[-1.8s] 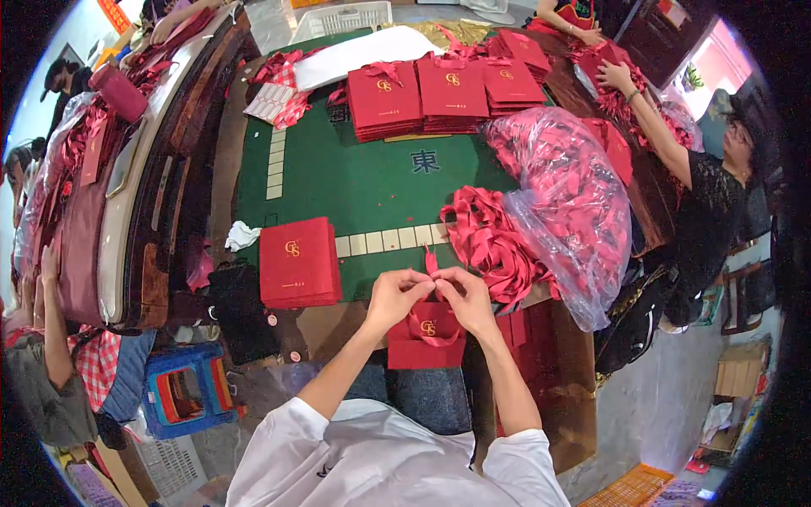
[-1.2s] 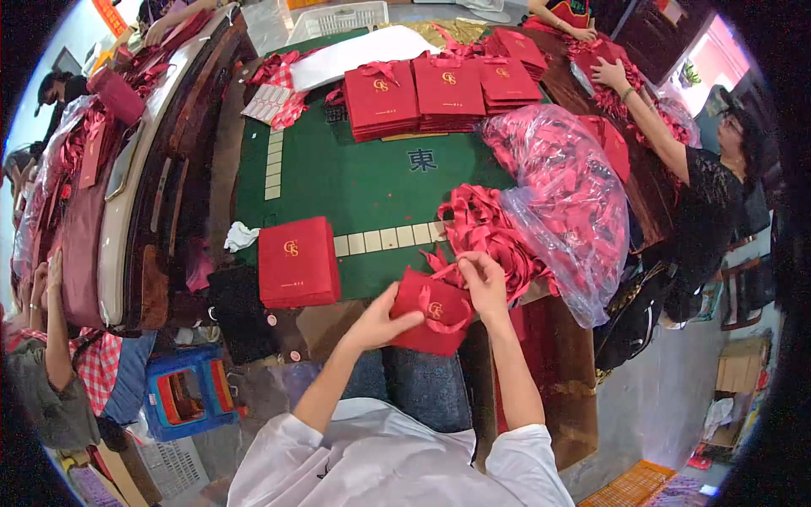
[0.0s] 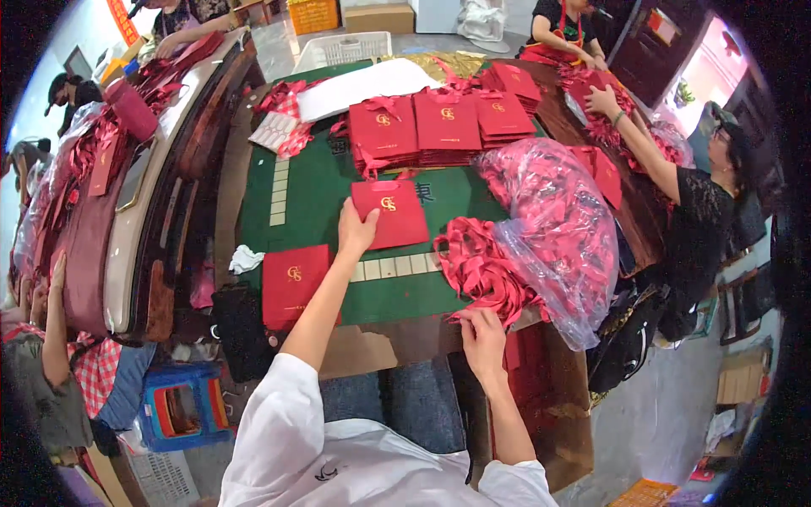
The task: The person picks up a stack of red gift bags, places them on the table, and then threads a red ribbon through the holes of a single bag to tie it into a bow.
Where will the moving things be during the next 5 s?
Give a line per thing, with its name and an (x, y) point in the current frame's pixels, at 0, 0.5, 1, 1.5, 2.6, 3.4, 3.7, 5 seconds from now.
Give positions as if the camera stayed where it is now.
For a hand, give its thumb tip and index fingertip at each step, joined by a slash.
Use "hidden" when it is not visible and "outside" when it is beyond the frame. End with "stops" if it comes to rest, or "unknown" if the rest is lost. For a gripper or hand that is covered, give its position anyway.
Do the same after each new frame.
red paper gift bag: (295, 285) (303, 288) (362, 320) (397, 335) (403, 344) (410, 347) (411, 343) (412, 336)
red satin ribbon: hidden (474, 312) (460, 318) (455, 324) (432, 315) (442, 327) (440, 321) (435, 350)
left hand: (376, 210)/(356, 195) (324, 273)/(311, 248) (396, 298)/(381, 279) (411, 325)/(406, 294) (414, 328)/(422, 313) (427, 335)/(434, 329) (431, 331)/(434, 325) (422, 374)/(420, 362)
right hand: (465, 321)/(465, 315) (463, 321)/(464, 314) (446, 342)/(450, 339) (423, 355)/(429, 348) (431, 324)/(438, 323) (444, 323)/(445, 323) (438, 321)/(437, 322) (447, 350)/(454, 346)

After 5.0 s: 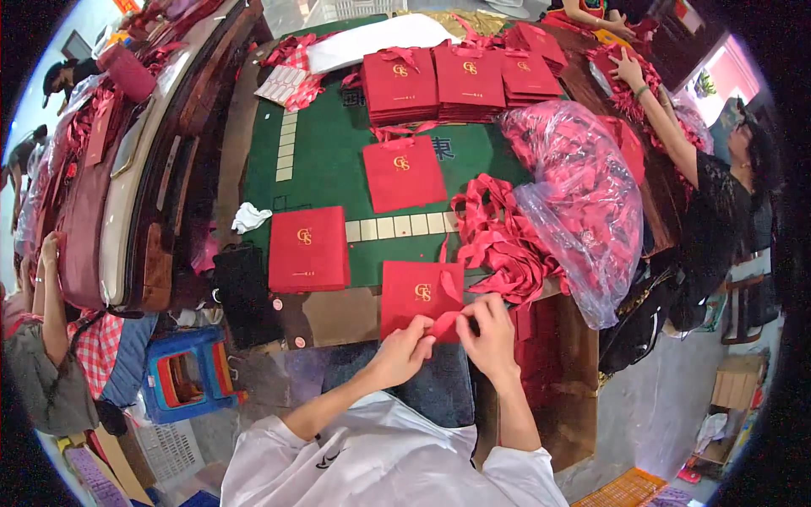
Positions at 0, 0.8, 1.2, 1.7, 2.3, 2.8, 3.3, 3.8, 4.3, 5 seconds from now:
red paper gift bag: (422, 302) (422, 302) (430, 305) (435, 312) (437, 314) (443, 315) (445, 313) (439, 320) (431, 325) (426, 337)
red satin ribbon: (447, 317) (451, 291) (458, 285) (449, 280) (463, 284) (453, 283) (463, 288) (438, 298) (445, 332) (433, 339)
left hand: (432, 342)/(431, 329) (413, 319)/(413, 307) (402, 300)/(395, 274) (414, 294)/(416, 277) (413, 294)/(418, 285) (412, 295)/(416, 290) (415, 295)/(419, 291) (428, 305)/(424, 295) (436, 313)/(437, 308) (423, 299)/(418, 290)
right hand: (460, 318)/(468, 314) (439, 342)/(437, 334) (441, 315)/(445, 306) (433, 296)/(435, 290) (429, 299)/(436, 296) (427, 305)/(436, 303) (427, 304)/(436, 299) (448, 292)/(451, 288) (441, 298)/(439, 302) (456, 266)/(463, 270)

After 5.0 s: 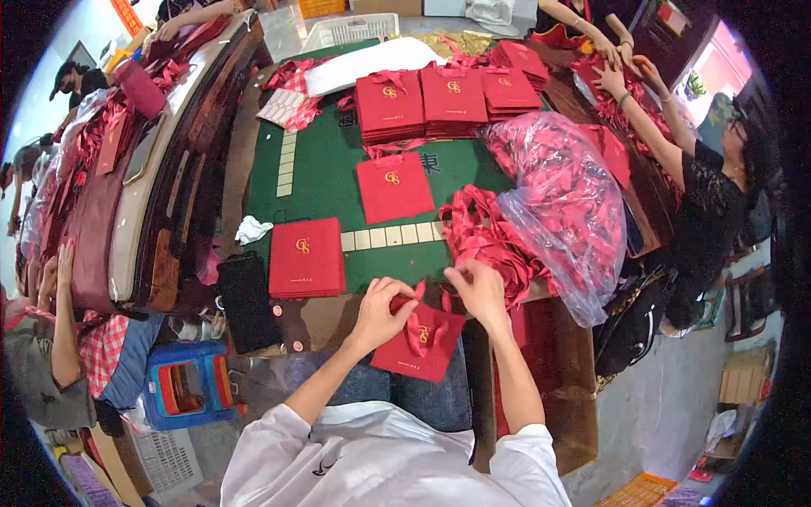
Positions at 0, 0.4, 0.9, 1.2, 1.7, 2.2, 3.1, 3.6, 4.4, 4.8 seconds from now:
red paper gift bag: (419, 340) (418, 349) (421, 346) (422, 344) (428, 336) (393, 308) (403, 304) (409, 312) (410, 320) (412, 321)
red satin ribbon: (423, 337) (418, 331) (423, 331) (424, 329) (436, 295) (409, 243) stops
red satin ribbon: hidden hidden hidden hidden hidden hidden (465, 294) (453, 289) (441, 290) (441, 291)
left hand: (415, 303)/(410, 294) (430, 302)/(424, 293) (439, 297)/(436, 296) (438, 299)/(435, 294) (407, 349)/(402, 315) (372, 324)/(359, 296) (405, 329)/(388, 289) (421, 305)/(416, 273) (419, 303)/(422, 292) (423, 307)/(428, 298)
right hand: (446, 272)/(453, 275) (444, 298)/(451, 293) (454, 294)/(455, 287) (453, 291)/(449, 285) (471, 263)/(466, 262) (470, 262)/(470, 256) (449, 318)/(451, 313) (442, 297)/(445, 294) (431, 302)/(438, 302) (433, 302)/(439, 302)

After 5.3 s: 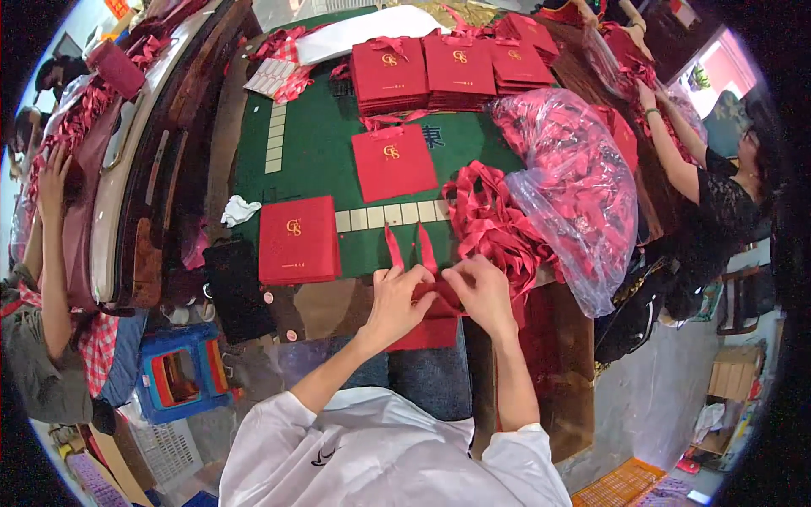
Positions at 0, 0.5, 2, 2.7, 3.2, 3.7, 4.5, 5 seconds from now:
red paper gift bag: (418, 313) (411, 305) (398, 289) (398, 289) (414, 296) (428, 308) (432, 307) (437, 306)
red satin ribbon: (446, 297) (452, 302) (431, 299) (443, 308) (432, 273) (444, 278) stops
left hand: (431, 296)/(428, 283) (433, 295)/(430, 290) (433, 314)/(440, 307) (429, 328)/(430, 327) (386, 282)/(380, 259) (403, 288)/(404, 280) (402, 288)/(407, 283) (408, 293)/(408, 283)
right hand: (449, 274)/(456, 273) (436, 281)/(438, 285) (439, 272)/(446, 264) (456, 348)/(460, 344) (415, 297)/(418, 290) (421, 293)/(427, 291) (420, 297)/(426, 296) (417, 298)/(426, 297)

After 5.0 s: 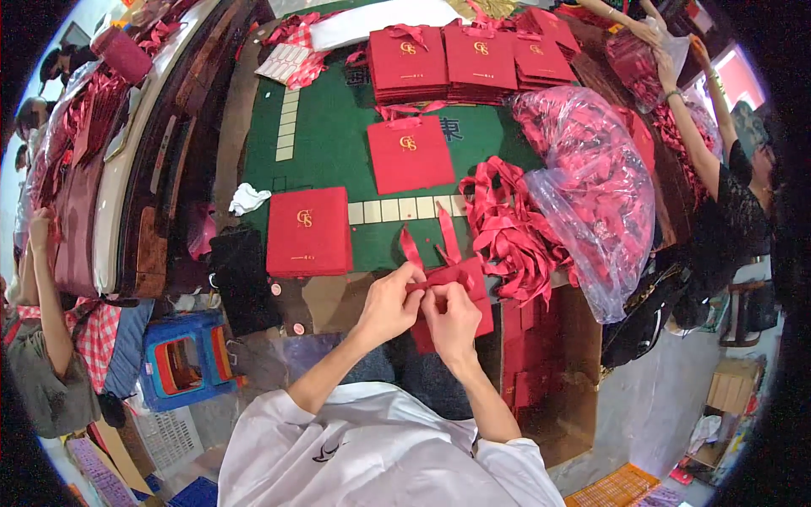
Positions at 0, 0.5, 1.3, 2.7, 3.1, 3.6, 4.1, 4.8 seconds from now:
red paper gift bag: (449, 304) (446, 309) (439, 315) (433, 314) (430, 310) (432, 295) (421, 304) (413, 151)
red satin ribbon: (454, 278) (453, 278) (446, 325) (442, 315) (441, 310) (443, 289) (449, 222) (410, 110)
left hand: (419, 290)/(420, 280) (417, 287)/(420, 278) (429, 297)/(429, 292) (440, 257)/(433, 248) (446, 265)/(441, 258) (409, 296)/(404, 256) (398, 300)/(395, 261) (392, 153)/(368, 128)
right hand: (428, 295)/(437, 294) (431, 293)/(434, 290) (436, 284)/(437, 280) (456, 258)/(459, 253) (454, 258)/(454, 254) (467, 235)/(465, 236) (475, 210)/(475, 201) (460, 306)/(459, 300)

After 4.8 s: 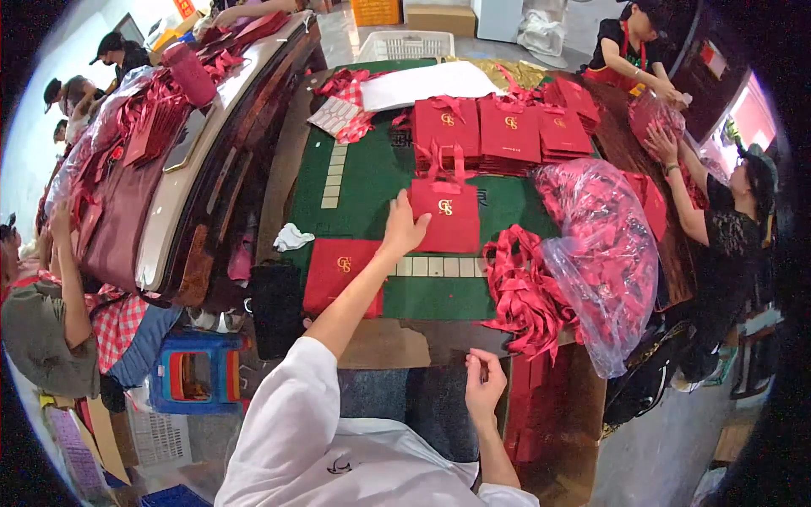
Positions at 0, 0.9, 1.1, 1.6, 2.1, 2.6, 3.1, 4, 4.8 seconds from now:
red paper gift bag: (342, 274) (372, 311) (406, 342) (430, 359) (434, 359) (436, 357) (438, 360) (426, 354) (423, 346)
red satin ribbon: hidden hidden (503, 335) (494, 336) (466, 342) (463, 338) (472, 367) (458, 333) (457, 335)
left hand: (426, 215)/(407, 189) (390, 284)/(382, 273) (430, 316)/(422, 307) (446, 339)/(449, 322) (447, 345)/(450, 331) (450, 345)/(456, 335) (455, 353)/(460, 350) (447, 341)/(442, 330) (437, 318)/(439, 308)
right hand: (474, 358)/(473, 353) (483, 331)/(486, 327) (471, 349)/(474, 347) (463, 351)/(466, 347) (463, 347)/(469, 347) (466, 342)/(470, 343) (468, 344)/(469, 345) (482, 335)/(483, 331) (484, 350)/(475, 338)

